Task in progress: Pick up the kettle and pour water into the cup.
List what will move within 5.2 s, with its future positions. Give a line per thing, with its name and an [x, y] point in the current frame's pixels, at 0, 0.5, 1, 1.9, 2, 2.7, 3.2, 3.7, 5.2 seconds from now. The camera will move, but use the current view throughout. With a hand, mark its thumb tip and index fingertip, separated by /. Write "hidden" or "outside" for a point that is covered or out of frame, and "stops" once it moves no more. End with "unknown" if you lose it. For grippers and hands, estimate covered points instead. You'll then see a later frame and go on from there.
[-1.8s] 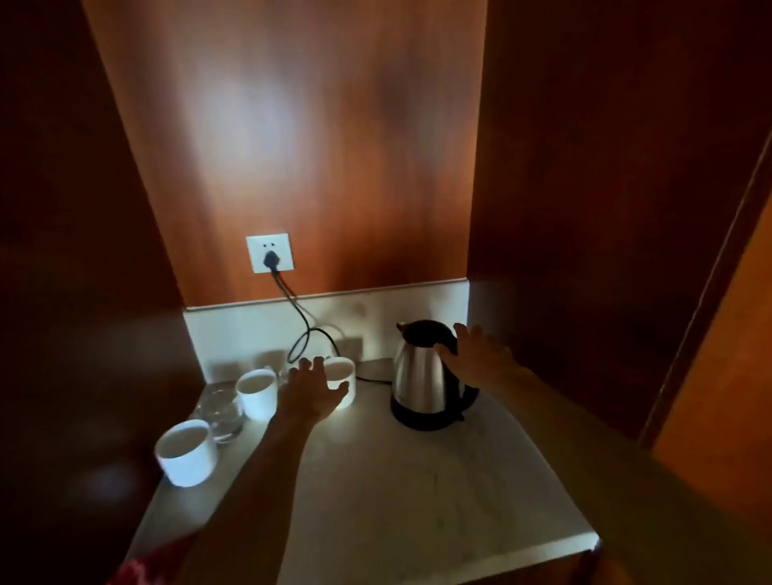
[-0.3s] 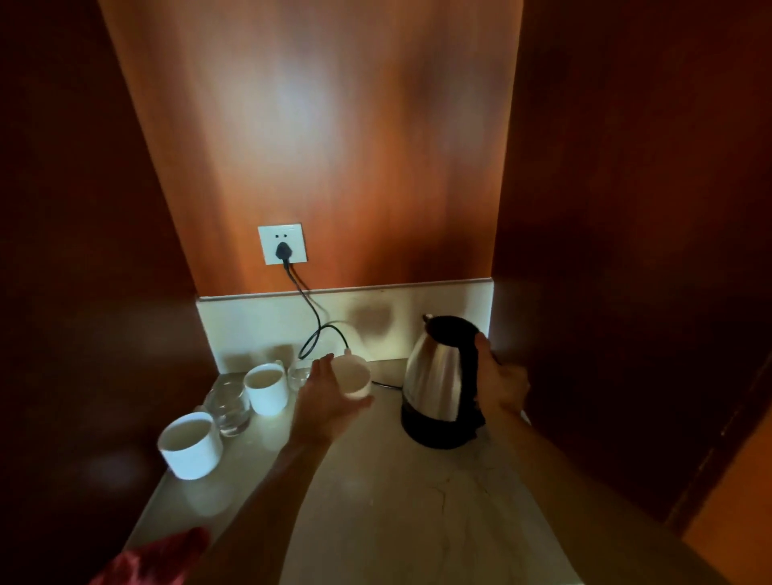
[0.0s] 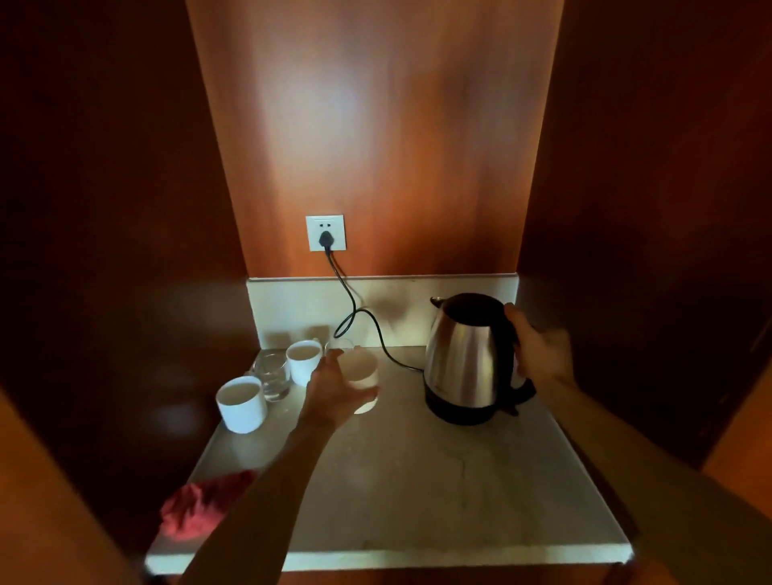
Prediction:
stainless steel electric kettle: [468, 356] [420, 423] [420, 440] [424, 469] [425, 468] [425, 465] [420, 466] [418, 464] [417, 453]
white ceramic cup: [359, 379] [345, 427] [344, 444] stops
left hand: [384, 391]/[352, 354] [369, 443]/[338, 395] [368, 462]/[333, 412] [364, 450]/[326, 410] [364, 449]/[327, 411] [363, 450]/[335, 409] stops
right hand: [507, 304]/[508, 342] [450, 354]/[459, 393] [442, 370]/[454, 409] [436, 382]/[459, 418] [433, 380]/[457, 414] [413, 377]/[441, 404] [408, 376]/[441, 403] [401, 374]/[437, 396] [387, 368]/[428, 388]

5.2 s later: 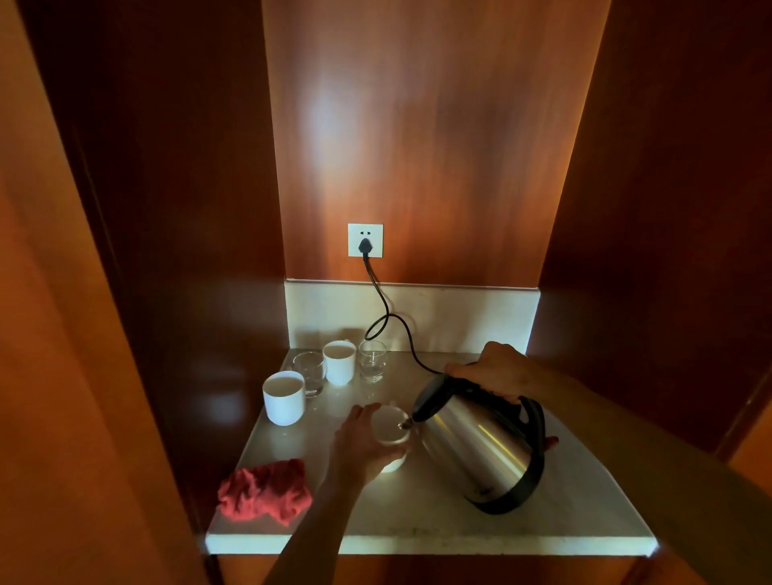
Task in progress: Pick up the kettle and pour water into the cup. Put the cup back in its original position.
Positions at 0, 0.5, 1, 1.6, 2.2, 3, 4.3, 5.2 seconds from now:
stainless steel electric kettle: [475, 443] [477, 441] [477, 440] [475, 441] [475, 440] [476, 444] [493, 365] [496, 363]
white ceramic cup: [390, 435] [391, 436] [390, 435] [390, 436] [390, 436] [391, 436] [420, 378] [423, 366]
left hand: [414, 445]/[382, 402] [413, 443]/[387, 404] [413, 443]/[387, 406] [414, 444]/[386, 405] [413, 442]/[385, 404] [414, 442]/[387, 404] [439, 379]/[409, 352] [440, 372]/[414, 350]
right hand: [443, 366]/[481, 385] [441, 365]/[475, 378] [438, 365]/[472, 375] [437, 366]/[472, 376] [435, 367]/[471, 372] [443, 370]/[474, 377] [520, 330]/[528, 366] [527, 325]/[536, 362]

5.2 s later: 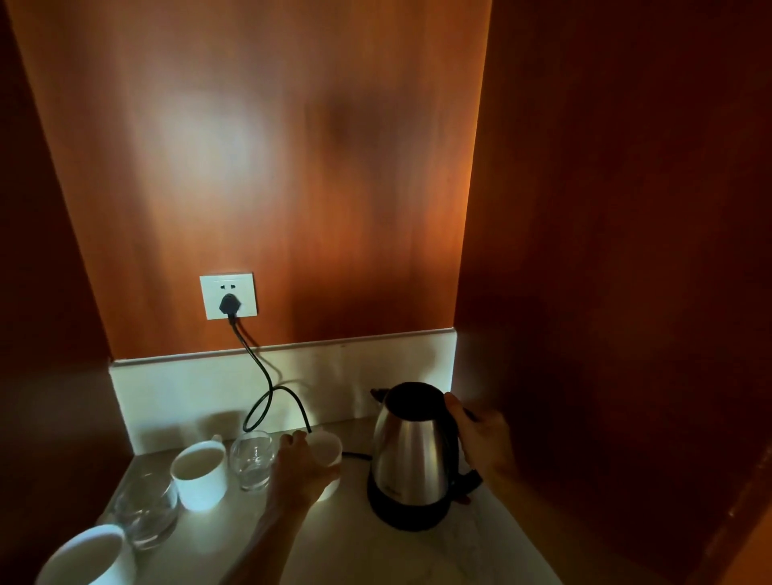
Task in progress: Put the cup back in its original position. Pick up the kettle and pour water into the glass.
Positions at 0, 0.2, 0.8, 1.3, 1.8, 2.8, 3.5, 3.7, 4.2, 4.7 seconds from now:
stainless steel electric kettle: [414, 450] [417, 453] [415, 455] [410, 456] [411, 455] [416, 462] [411, 462] [410, 457] [406, 578] outside
clear drinking glass: [253, 461] [253, 461] [253, 461] [253, 461] [259, 454] [269, 569] [273, 573] [273, 577] outside outside
left hand: [345, 470]/[309, 440] [346, 472]/[311, 441] [346, 472]/[309, 442] [313, 472]/[283, 429] [285, 464]/[245, 439] [296, 583]/[253, 533] outside/[258, 535] outside/[261, 536] outside/[274, 534] outside/[273, 540]
right hand: [447, 395]/[463, 438] [454, 402]/[467, 444] [451, 409]/[470, 460] [446, 408]/[460, 457] [446, 409]/[461, 460] [447, 408]/[454, 450] [441, 403]/[454, 453] [446, 399]/[460, 447] [428, 469]/[460, 518] [386, 486]/[427, 531]

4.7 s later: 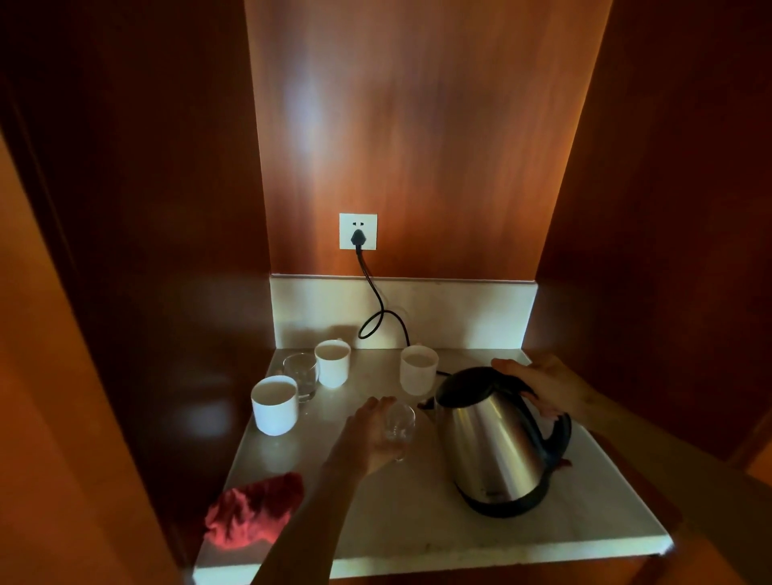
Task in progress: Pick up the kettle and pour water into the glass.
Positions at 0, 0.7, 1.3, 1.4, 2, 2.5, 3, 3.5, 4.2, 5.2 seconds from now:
stainless steel electric kettle: [492, 440] [488, 439] [482, 435] [481, 435] [480, 430] [480, 427] stops
right hand: [493, 362]/[521, 395] [475, 355]/[510, 385] [462, 356]/[496, 380] [460, 355]/[491, 380] [451, 352]/[490, 369] [446, 350]/[481, 368] [443, 349]/[480, 364] stops

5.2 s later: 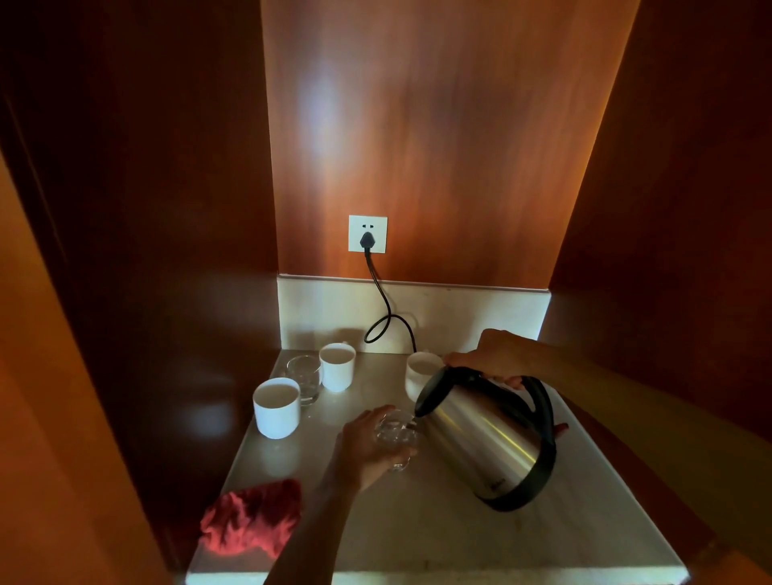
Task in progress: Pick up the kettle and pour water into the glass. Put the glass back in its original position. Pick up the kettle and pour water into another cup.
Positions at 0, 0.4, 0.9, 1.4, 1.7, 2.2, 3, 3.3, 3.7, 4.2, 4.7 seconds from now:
stainless steel electric kettle: [485, 437] [485, 447] [492, 415] [509, 372] [511, 370] [509, 371] [507, 373] [507, 373] [494, 374] [470, 400] [476, 472]
clear drinking glass: [397, 437] [397, 438] [404, 426] [395, 383] [391, 372] [386, 367] [381, 374] stops
white ceramic cup: [338, 367] [338, 367] [338, 367] [338, 367] [338, 367] [338, 367] [338, 367] [341, 366] [346, 346] [362, 413] [371, 455]
left hand: [419, 456]/[402, 408] [419, 457]/[399, 410] [420, 445]/[411, 408] [421, 387]/[391, 366] [415, 369]/[389, 356] [406, 363]/[388, 356] [371, 353]/[348, 331] [360, 372]/[329, 347] [364, 351]/[334, 329] [383, 417]/[348, 377] [400, 464]/[359, 420]
right hand: [445, 356]/[482, 377] [458, 364]/[496, 386] [504, 341]/[536, 381] [546, 334]/[552, 368] [551, 335]/[555, 372] [547, 338]/[551, 375] [542, 339]/[552, 376] [540, 340]/[551, 384] [527, 334]/[536, 371] [508, 342]/[530, 384] [493, 390]/[523, 441]

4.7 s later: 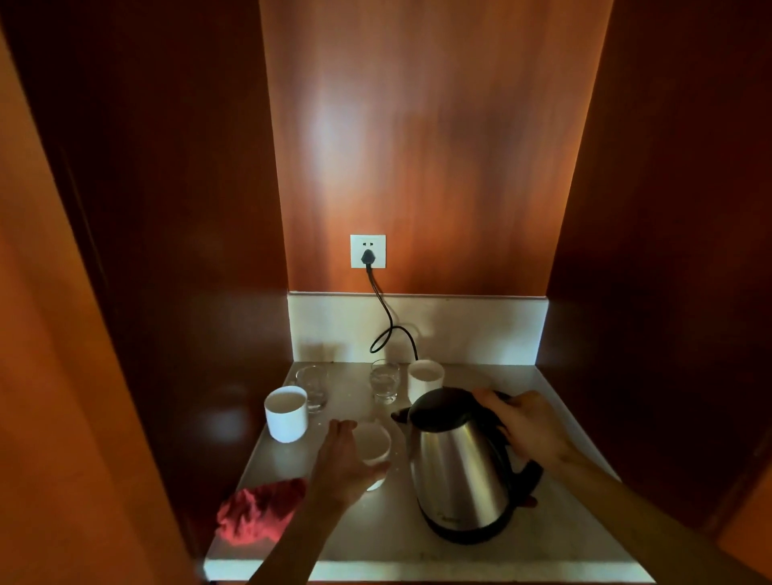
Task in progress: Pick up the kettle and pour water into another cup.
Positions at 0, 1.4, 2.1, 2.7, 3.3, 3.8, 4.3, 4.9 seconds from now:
right hand: [476, 389]/[501, 433] [439, 387]/[467, 414] [426, 383]/[459, 402] [420, 382]/[451, 389] [414, 380]/[447, 388] [410, 379]/[443, 383] [407, 378]/[443, 384] [404, 377]/[439, 384]

